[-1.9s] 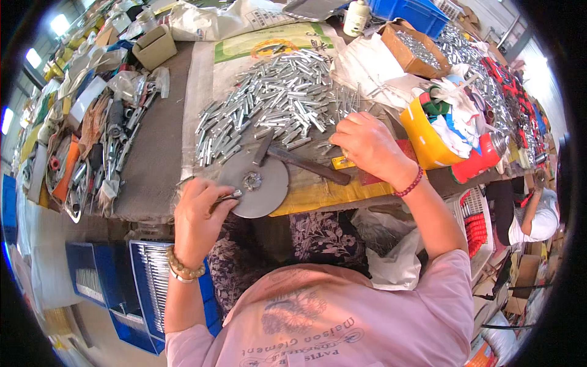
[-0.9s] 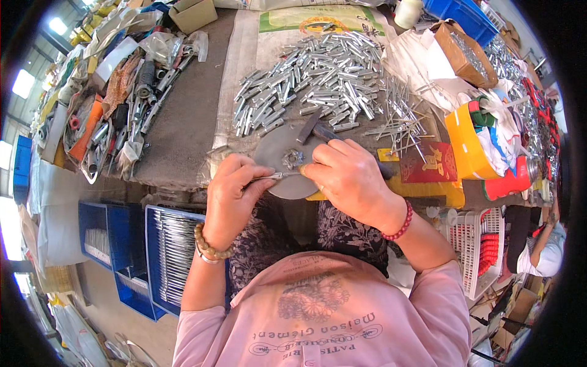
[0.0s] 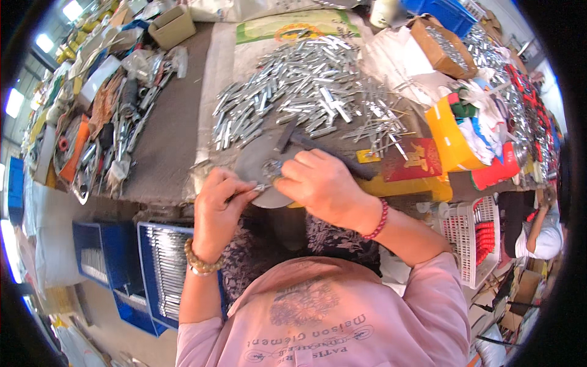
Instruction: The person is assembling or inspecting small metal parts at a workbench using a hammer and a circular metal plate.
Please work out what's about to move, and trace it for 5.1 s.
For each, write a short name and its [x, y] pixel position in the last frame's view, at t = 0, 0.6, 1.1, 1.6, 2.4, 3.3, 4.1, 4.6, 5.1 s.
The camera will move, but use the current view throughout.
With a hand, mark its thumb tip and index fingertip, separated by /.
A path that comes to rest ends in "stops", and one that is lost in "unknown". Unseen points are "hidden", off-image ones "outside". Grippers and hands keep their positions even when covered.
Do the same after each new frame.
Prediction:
hammer with dark handle: [310, 145] [310, 145] [310, 145] [310, 145] [310, 145] [301, 141] [281, 163] [308, 151] [308, 151]
thin metal rod: [270, 186] [287, 182] [287, 182] [285, 182] hidden [290, 178] [284, 180] [282, 206] [273, 226]
left hand: [253, 195]/[251, 186] [251, 195]/[248, 188] [250, 195]/[247, 187] [253, 194]/[249, 186] [247, 195]/[243, 189] [255, 190]/[251, 182] [256, 193]/[252, 185] [253, 194]/[250, 180] [255, 211]/[238, 184]
right hand: [291, 195]/[292, 191] [368, 114]/[367, 113] [365, 117]/[367, 114] [301, 165]/[295, 155] [262, 188]/[250, 177] [320, 157]/[311, 138] [307, 181]/[287, 164] [298, 219]/[299, 208] [280, 247]/[277, 232]

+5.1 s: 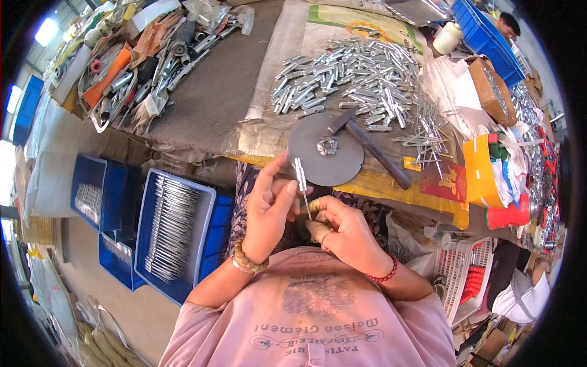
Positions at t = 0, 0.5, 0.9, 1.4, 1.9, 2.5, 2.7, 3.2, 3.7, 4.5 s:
short silver metal socket: [300, 174] [196, 187] [166, 204] hidden hidden hidden hidden hidden hidden hidden
thin metal rod: [307, 206] [216, 207] [180, 211] hidden hidden hidden hidden hidden hidden hidden
short silver metal socket: hidden hidden hidden hidden hidden [261, 118] [294, 156] [308, 164] stops
left hand: [294, 186]/[282, 154] [203, 195]/[191, 185] [171, 201]/[163, 201] [156, 186]/[148, 188] [273, 116]/[269, 90] [264, 125]/[262, 95] [296, 163]/[293, 148] [303, 170]/[302, 158] [298, 169]/[300, 157] [297, 171]/[297, 162]
right hand: [308, 229]/[309, 213] [355, 183]/[355, 162] [358, 179]/[359, 157] [348, 189]/[345, 168] [348, 202]/[343, 181] [413, 148]/[411, 145] [414, 150]/[413, 148] [348, 181]/[349, 177] [343, 172]/[345, 173] [413, 132]/[414, 126]

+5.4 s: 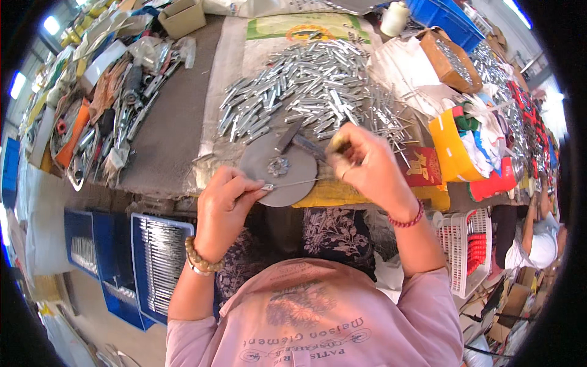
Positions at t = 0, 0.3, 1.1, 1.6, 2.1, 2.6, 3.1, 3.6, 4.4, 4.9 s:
hammer with dark handle: [312, 149] [312, 149] [312, 149] [312, 149] [312, 149] [313, 166] [297, 170] [315, 163] stops
short silver metal socket: [267, 187] [268, 188] [271, 187] [270, 187] [270, 188] [268, 186] [267, 186] [265, 191] [244, 200] [156, 237]
thin metal rod: [295, 183] [287, 183] [298, 184] [299, 183] [298, 184] [297, 185] [286, 181] [287, 198] [266, 235] [170, 242]
left hand: [257, 194]/[255, 186] [261, 194]/[256, 188] [263, 193]/[258, 187] [262, 194]/[259, 187] [263, 193]/[260, 184] [260, 194]/[258, 185] [261, 194]/[257, 186] [258, 197]/[257, 185] [248, 218]/[228, 192] [162, 234]/[154, 233]
right hand: [331, 160]/[333, 152] [287, 185]/[285, 178] [287, 182]/[287, 175] [283, 183]/[283, 177] [285, 192]/[280, 184] [331, 184]/[316, 157] [323, 196]/[301, 176] [309, 208]/[312, 202] [284, 245]/[274, 228] [323, 193]/[315, 179]

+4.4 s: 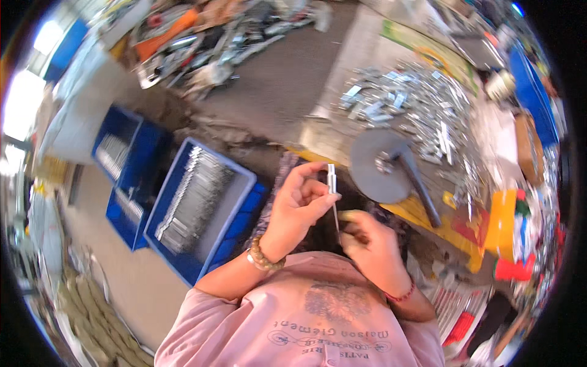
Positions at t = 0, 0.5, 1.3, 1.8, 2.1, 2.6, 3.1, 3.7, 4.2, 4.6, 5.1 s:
short silver metal socket: [331, 178] [200, 171] hidden hidden hidden hidden hidden hidden hidden hidden hidden
thin metal rod: [337, 220] [211, 182] hidden hidden hidden hidden hidden hidden hidden hidden hidden
short silver metal socket: hidden hidden hidden hidden [332, 97] [351, 167] [356, 171] [360, 177] stops
left hand: [329, 196]/[317, 163] [208, 170]/[199, 166] [191, 134]/[189, 135] [345, 119]/[351, 96] [333, 115]/[339, 91] [336, 168]/[347, 156] [343, 175]/[349, 165] [354, 182]/[356, 171] [348, 182]/[352, 171] stops
right hand: [345, 237]/[344, 217] [399, 206]/[398, 190] [394, 207]/[392, 194] [379, 206]/[380, 193] [384, 216]/[388, 205] [448, 203]/[448, 195] [407, 201]/[408, 192] [389, 192]/[390, 190] [387, 191]/[387, 189] [381, 194]/[384, 191] [462, 164]/[460, 162]

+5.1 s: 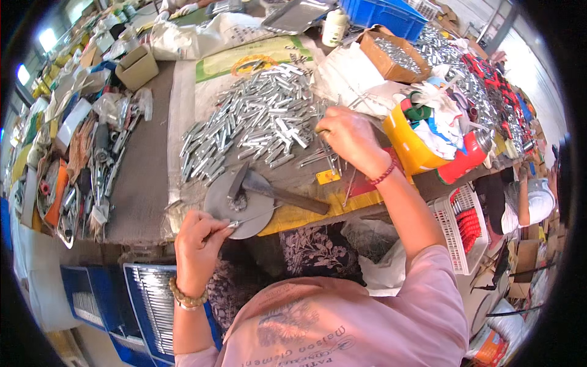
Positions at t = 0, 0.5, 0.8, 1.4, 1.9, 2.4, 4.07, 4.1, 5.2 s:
hammer with dark handle: [275, 194] [275, 194] [275, 194] [275, 194] [248, 190] [263, 215] [261, 194] stops
short silver metal socket: [233, 224] [227, 230] [235, 222] [234, 224] [235, 223] [235, 223] [233, 230] [231, 232] [144, 280]
thin metal rod: [259, 215] [250, 221] [254, 215] [256, 215] [257, 215] [251, 218] [251, 254] [250, 255] [160, 282]
left hand: [226, 233]/[221, 226] [221, 237]/[216, 231] [230, 229]/[224, 225] [229, 232]/[223, 227] [229, 231]/[225, 223] [228, 230]/[225, 223] [236, 245]/[213, 221] [236, 247]/[212, 222] [148, 281]/[141, 284]
right hand: [327, 131]/[323, 131] [310, 135]/[311, 134] [264, 198]/[262, 195] [247, 224]/[246, 222] [270, 198]/[262, 186] [283, 226]/[259, 217] [262, 270]/[256, 257] [261, 271]/[255, 258] [284, 216]/[278, 206]

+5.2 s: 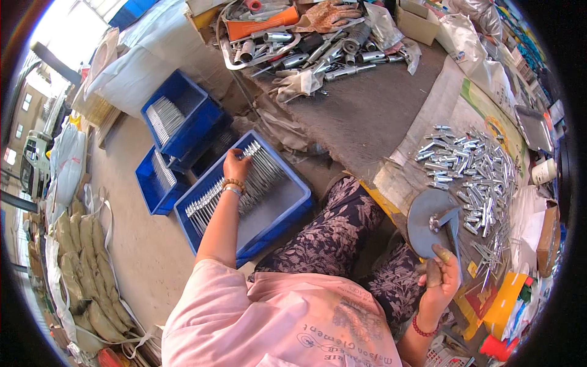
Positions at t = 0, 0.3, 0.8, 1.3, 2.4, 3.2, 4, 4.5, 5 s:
short silver metal socket: hidden hidden hidden [388, 147] [413, 225] [407, 224] [405, 224] [405, 221] [406, 230]
thin metal rod: hidden hidden hidden [461, 290] [426, 242] [416, 234] [413, 229] [423, 233] [422, 241]
left hand: [249, 157]/[238, 152] [248, 140]/[240, 136] [405, 155]/[413, 141] [376, 147]/[388, 137] [405, 228]/[414, 219] [397, 224]/[406, 217] [396, 222]/[404, 217] [394, 219]/[403, 215] [397, 229]/[403, 223]
right hand: [432, 260]/[434, 248] [418, 262]/[421, 249] [417, 272]/[421, 258] [465, 290]/[472, 284] [431, 260]/[433, 256] [425, 249]/[429, 246] [417, 247]/[420, 243] [486, 243]/[489, 239] [482, 239]/[484, 238]

